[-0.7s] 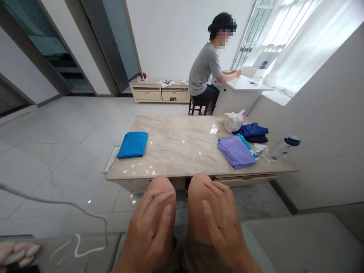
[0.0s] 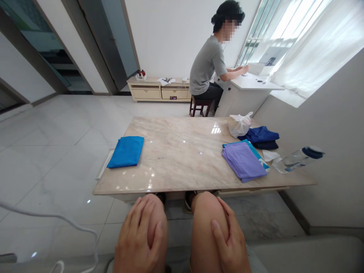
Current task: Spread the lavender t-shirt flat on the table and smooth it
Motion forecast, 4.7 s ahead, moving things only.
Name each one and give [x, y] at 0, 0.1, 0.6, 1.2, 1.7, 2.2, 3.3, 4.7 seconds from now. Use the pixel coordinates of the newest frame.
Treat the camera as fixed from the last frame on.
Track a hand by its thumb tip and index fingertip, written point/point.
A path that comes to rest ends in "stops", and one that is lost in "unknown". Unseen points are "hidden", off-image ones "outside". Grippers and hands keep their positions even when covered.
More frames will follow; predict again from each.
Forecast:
lavender t-shirt: [243, 160] [243, 160] [243, 160] [243, 160] [243, 160] [239, 157] [165, 155] [188, 167]
left hand: [154, 222]/[155, 200] [155, 222]/[156, 200] [154, 225]/[154, 205] [146, 231]/[146, 208] [157, 226]/[155, 201] [152, 228]/[154, 198] [158, 191]/[161, 180] [176, 150]/[171, 150]
right hand: [215, 220]/[219, 201] [216, 220]/[219, 201] [208, 231]/[206, 209] [209, 240]/[208, 213] [209, 231]/[205, 209] [241, 168]/[245, 165] [181, 131]/[182, 135] [207, 151]/[207, 153]

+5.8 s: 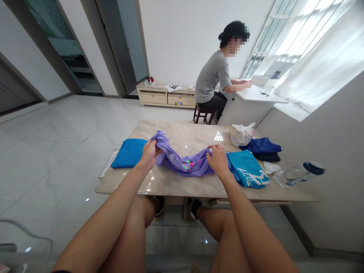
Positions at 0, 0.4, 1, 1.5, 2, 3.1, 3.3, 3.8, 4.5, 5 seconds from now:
lavender t-shirt: [183, 163] [191, 169] [196, 176] [188, 170] [190, 157] [189, 168] [198, 155] [179, 213] outside outside
left hand: [159, 138]/[160, 138] [192, 147]/[191, 153] [193, 168]/[187, 172] [173, 144]/[172, 149] [167, 142]/[169, 143] [118, 117]/[120, 119] unknown
right hand: [207, 152]/[206, 148] [187, 167]/[184, 167] [208, 154]/[205, 151] [207, 165]/[208, 169] [223, 150]/[219, 145] [289, 139]/[275, 133] [342, 123]/[320, 114] [297, 203]/[279, 186] outside [344, 272]/[324, 248]

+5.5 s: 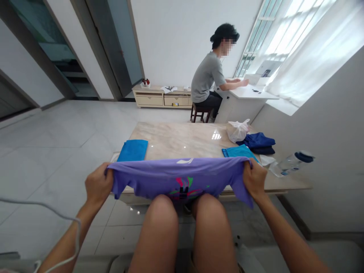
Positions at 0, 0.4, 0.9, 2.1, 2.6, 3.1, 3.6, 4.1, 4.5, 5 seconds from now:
lavender t-shirt: [181, 178] [179, 165] [180, 168] [181, 156] [183, 160] stops
left hand: [112, 163]/[115, 164] [158, 150]/[158, 144] [166, 170]/[163, 162] [168, 156]/[165, 148] [159, 187]/[157, 177] [155, 195]/[158, 182] [154, 197]/[157, 184] [154, 198]/[156, 186] [154, 199]/[157, 187] [165, 174]/[163, 166]
right hand: [244, 155]/[242, 164] [202, 148]/[206, 142] [195, 170]/[198, 162] [197, 159]/[199, 150] [208, 192]/[208, 181] [210, 197]/[208, 185] [212, 199]/[209, 187] [212, 201]/[208, 188] [214, 201]/[208, 188] [201, 174]/[203, 166]

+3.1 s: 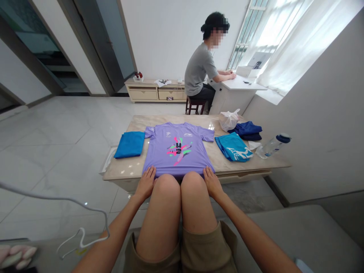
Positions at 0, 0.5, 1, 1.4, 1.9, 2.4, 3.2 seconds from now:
left hand: [154, 179]/[156, 169] [153, 182]/[156, 171] [154, 183]/[155, 173] [154, 183]/[156, 173] [162, 161]/[160, 155] [168, 139]/[166, 134] [166, 158]/[160, 150]
right hand: [204, 179]/[202, 169] [206, 180]/[203, 171] [206, 182]/[202, 171] [208, 181]/[202, 172] [196, 159]/[197, 153] [193, 140]/[196, 135] [198, 155]/[199, 148]

